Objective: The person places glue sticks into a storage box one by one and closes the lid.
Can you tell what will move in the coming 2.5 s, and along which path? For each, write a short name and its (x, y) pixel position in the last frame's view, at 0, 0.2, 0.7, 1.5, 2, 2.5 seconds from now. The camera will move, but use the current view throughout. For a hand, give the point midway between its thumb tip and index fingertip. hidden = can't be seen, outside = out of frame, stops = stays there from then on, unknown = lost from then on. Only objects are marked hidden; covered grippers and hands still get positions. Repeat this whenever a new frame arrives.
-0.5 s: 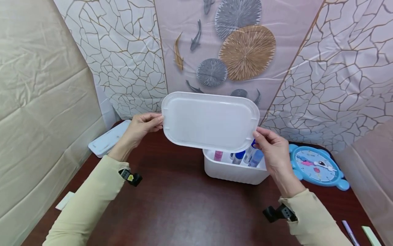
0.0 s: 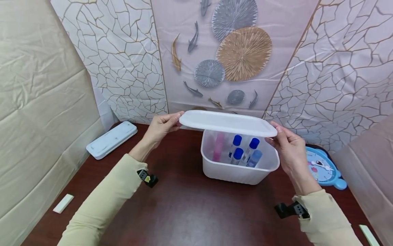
white plastic box lid: (228, 123) (234, 127) (239, 140) (240, 146) stops
left hand: (186, 115) (193, 120) (207, 135) (208, 142) stops
right hand: (275, 124) (279, 128) (279, 141) (279, 147) stops

